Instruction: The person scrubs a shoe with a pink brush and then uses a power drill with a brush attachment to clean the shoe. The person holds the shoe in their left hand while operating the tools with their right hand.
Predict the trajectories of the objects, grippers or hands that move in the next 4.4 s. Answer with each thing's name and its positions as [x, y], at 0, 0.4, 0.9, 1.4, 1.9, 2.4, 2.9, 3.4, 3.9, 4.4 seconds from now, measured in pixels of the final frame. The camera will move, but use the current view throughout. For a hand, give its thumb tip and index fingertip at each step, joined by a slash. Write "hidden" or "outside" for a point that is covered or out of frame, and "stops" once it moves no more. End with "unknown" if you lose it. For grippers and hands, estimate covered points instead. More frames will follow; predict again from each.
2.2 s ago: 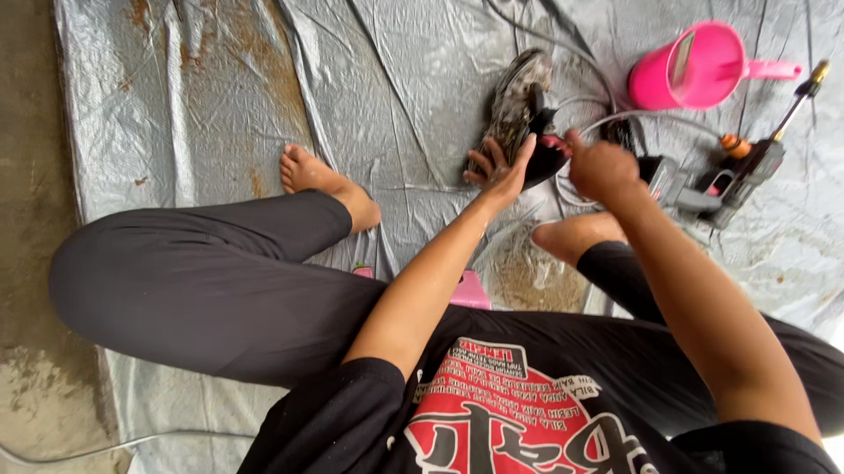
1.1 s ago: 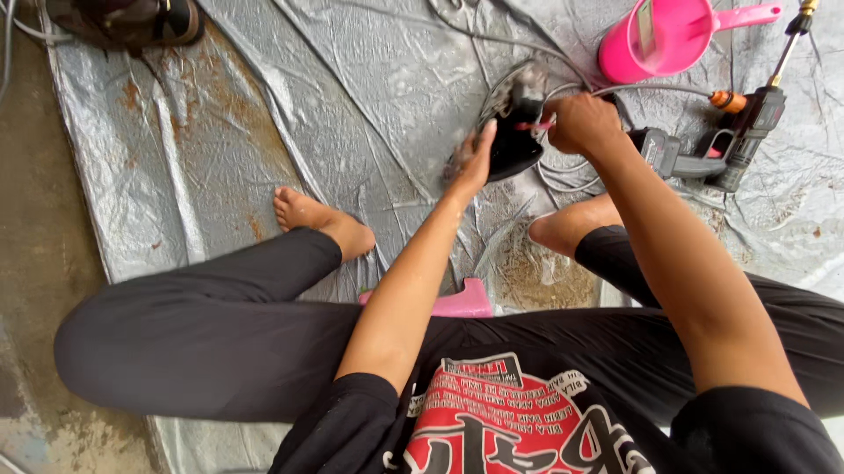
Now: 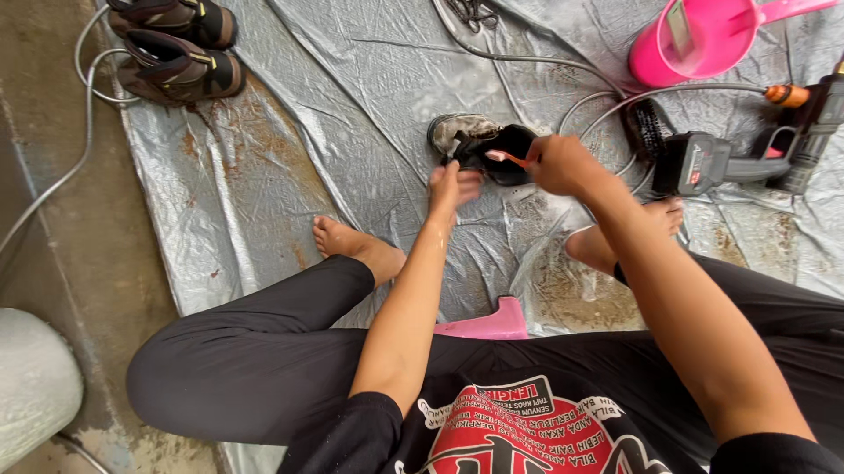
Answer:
brown hiking boot with yellow stripes: [483, 146] [498, 143] [472, 127] [472, 138] [472, 129] stops
pink toothbrush: [510, 158] [499, 161] [505, 106] [465, 186] [464, 170] [466, 189] [464, 168] [471, 172] [459, 165] [464, 180]
left hand: [457, 158]/[457, 165] [478, 140]/[467, 135] [461, 163]/[452, 164] [451, 175]/[448, 179] [462, 164]/[454, 161] [452, 168]/[444, 153] [454, 163]/[447, 150] [453, 165]/[443, 152] [444, 157]/[446, 158] [439, 156]/[438, 159]
right hand: [530, 163]/[530, 165] [509, 169]/[507, 168] [520, 122]/[517, 119] [480, 197]/[476, 188] [476, 182]/[475, 179] [473, 202]/[475, 196] [472, 180]/[472, 172] [479, 189]/[476, 184] [471, 180]/[470, 173] [482, 193]/[480, 185]

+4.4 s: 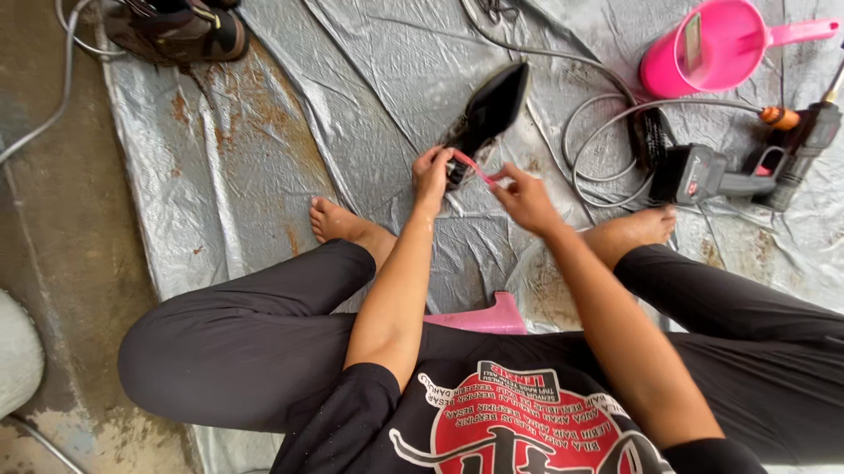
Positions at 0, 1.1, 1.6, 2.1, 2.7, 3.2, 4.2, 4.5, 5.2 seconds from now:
brown hiking boot with yellow stripes: [485, 116] [469, 118] [467, 108] [462, 102] [471, 96] [480, 89] [503, 103] [510, 103] [530, 107]
pink toothbrush: [476, 170] [491, 169] [491, 151] [517, 98] [648, 44] [719, 58] [725, 74] stops
black scrub brush: [648, 137] [648, 137] [648, 137] [648, 137] [648, 137] [648, 137] [641, 122] [624, 129] [684, 68]
left hand: [450, 145]/[448, 148] [465, 175]/[457, 177] [456, 161]/[451, 171] [455, 159]/[447, 174] [450, 148]/[430, 142] [455, 121]/[426, 123] [444, 107]/[448, 85] [503, 158]/[453, 78] [503, 140]/[484, 108]
right hand: [494, 185]/[492, 177] [511, 170]/[516, 170] [516, 159]/[521, 157] [530, 127]/[535, 127] [660, 68]/[668, 66] [718, 80]/[714, 69] [640, 141]/[669, 117] [623, 150]/[637, 139] [680, 55]/[715, 65]

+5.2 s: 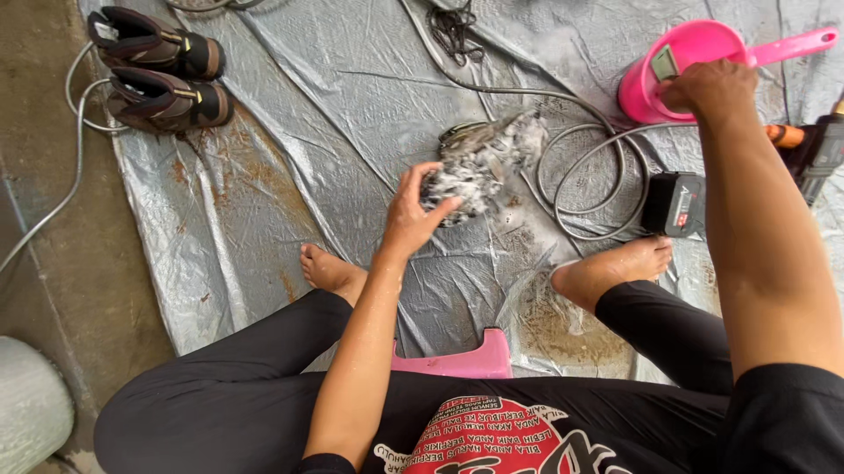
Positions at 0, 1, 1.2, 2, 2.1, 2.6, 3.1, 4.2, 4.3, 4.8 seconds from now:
brown hiking boot with yellow stripes: [485, 163] [462, 161] [460, 181] [437, 168] [440, 164] [458, 146] [461, 150] [463, 141] [459, 150] [441, 187]
black scrub brush: [670, 90] [638, 65] [476, 155] [455, 155] [455, 181] [452, 168] [477, 169] [445, 195] [464, 202] [519, 120]
left hand: [459, 199]/[440, 166] [445, 197]/[422, 164] [422, 180]/[416, 178] [404, 179]/[410, 180] [402, 178]/[409, 179] [408, 168]/[422, 174] [413, 168]/[434, 177] [417, 166]/[446, 178] [414, 171]/[441, 180] [391, 187]/[399, 192]
right hand: [659, 80]/[702, 86] [628, 53]/[645, 57] [477, 158]/[471, 132] [446, 168]/[447, 155] [449, 189]/[447, 173] [444, 192]/[448, 174] [458, 193]/[458, 183] [439, 211]/[449, 196] [449, 217]/[454, 201] [505, 140]/[523, 127]

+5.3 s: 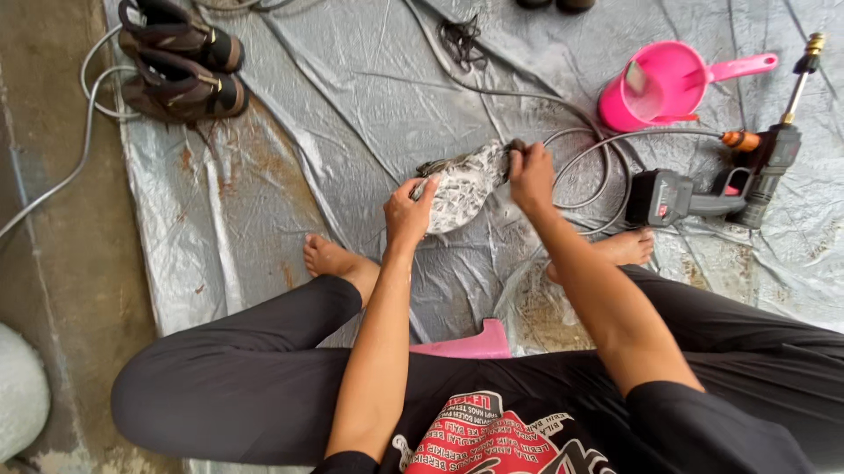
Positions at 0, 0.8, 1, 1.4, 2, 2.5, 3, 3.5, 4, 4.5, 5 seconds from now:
brown hiking boot with yellow stripes: [462, 184] [477, 160] [469, 160] [466, 160] [446, 156] [426, 118] [393, 109] [376, 108] [377, 106] [385, 122] [394, 127]
black scrub brush: [517, 150] [549, 175] stops
black cordless drill-style pressure washer: [749, 188] [749, 188] [756, 184] [755, 177] outside [623, 252] [563, 192] [549, 221] [556, 185] [572, 188] [575, 215]
left hand: [438, 177]/[429, 180] [420, 174]/[435, 195] [422, 183]/[413, 198] [424, 183]/[413, 197] [398, 183]/[420, 198] [399, 156]/[409, 172] [364, 153]/[371, 149] [375, 157]/[373, 163] [392, 164]/[372, 147] [391, 170]/[384, 157] [393, 169]/[390, 170]
right hand: [507, 154]/[519, 147] [723, 183]/[731, 194] [695, 180]/[695, 209] [718, 172]/[722, 167] outside [606, 301]/[627, 313] [558, 236]/[580, 228] [569, 258]/[600, 253] [576, 236]/[605, 230] [599, 246]/[627, 240] [601, 271]/[632, 271]

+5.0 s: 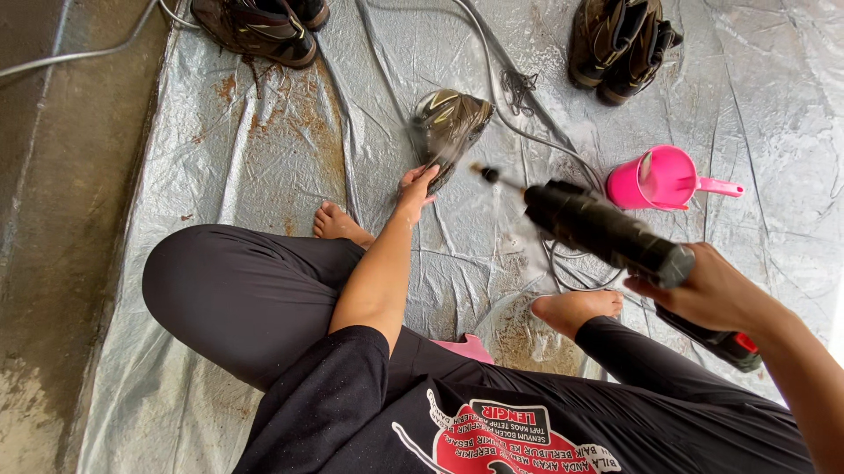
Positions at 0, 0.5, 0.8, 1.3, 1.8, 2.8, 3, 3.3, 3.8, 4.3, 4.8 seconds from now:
black cordless drill-style pressure washer: [617, 237] [612, 234] [598, 221] [594, 186] [619, 242] [638, 216] [642, 212] [665, 190] [648, 206] [627, 186] [606, 167]
left hand: [438, 167]/[428, 169] [453, 181]/[436, 181] [455, 185]/[435, 176] [450, 191]/[432, 168] [430, 163]/[428, 173] [461, 188]/[424, 153] [455, 165]/[438, 153] [430, 148]/[444, 155] [431, 146]/[411, 151] [443, 158]/[412, 157] [451, 156]/[424, 161]
right hand: [631, 287]/[657, 293] [625, 274]/[650, 277] [603, 257]/[624, 256] [589, 228]/[600, 216] [640, 294]/[664, 290] [651, 258]/[670, 253] [656, 247]/[672, 246] [666, 229]/[676, 226] [658, 242]/[673, 210] [632, 222]/[643, 204] [604, 202]/[613, 185]

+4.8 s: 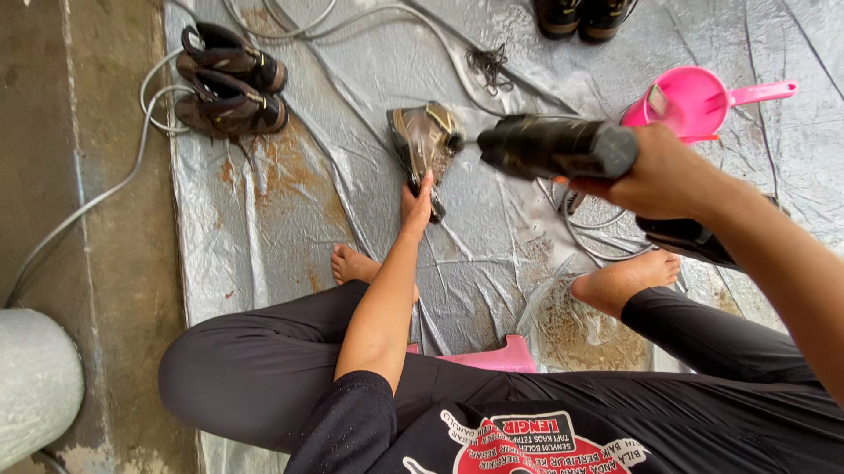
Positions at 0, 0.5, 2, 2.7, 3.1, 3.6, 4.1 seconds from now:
brown hiking boot with yellow stripes: [423, 151] [423, 146] [439, 144] [421, 128] [414, 133] [400, 111] [396, 132]
black cordless drill-style pressure washer: [567, 150] [554, 157] [609, 163] [578, 164] [560, 172] [570, 130] [582, 150]
left hand: [428, 171]/[412, 179] [453, 180]/[410, 178] [434, 161]/[434, 173] [428, 139]/[400, 141] [435, 182]/[387, 153] [404, 119]/[371, 118] [386, 107]/[367, 103]
right hand: [576, 189]/[583, 165] [549, 201]/[576, 196] [598, 216]/[630, 207] [567, 219]/[604, 188] [569, 223]/[592, 183] [564, 189]/[591, 177] [583, 199]/[605, 186]

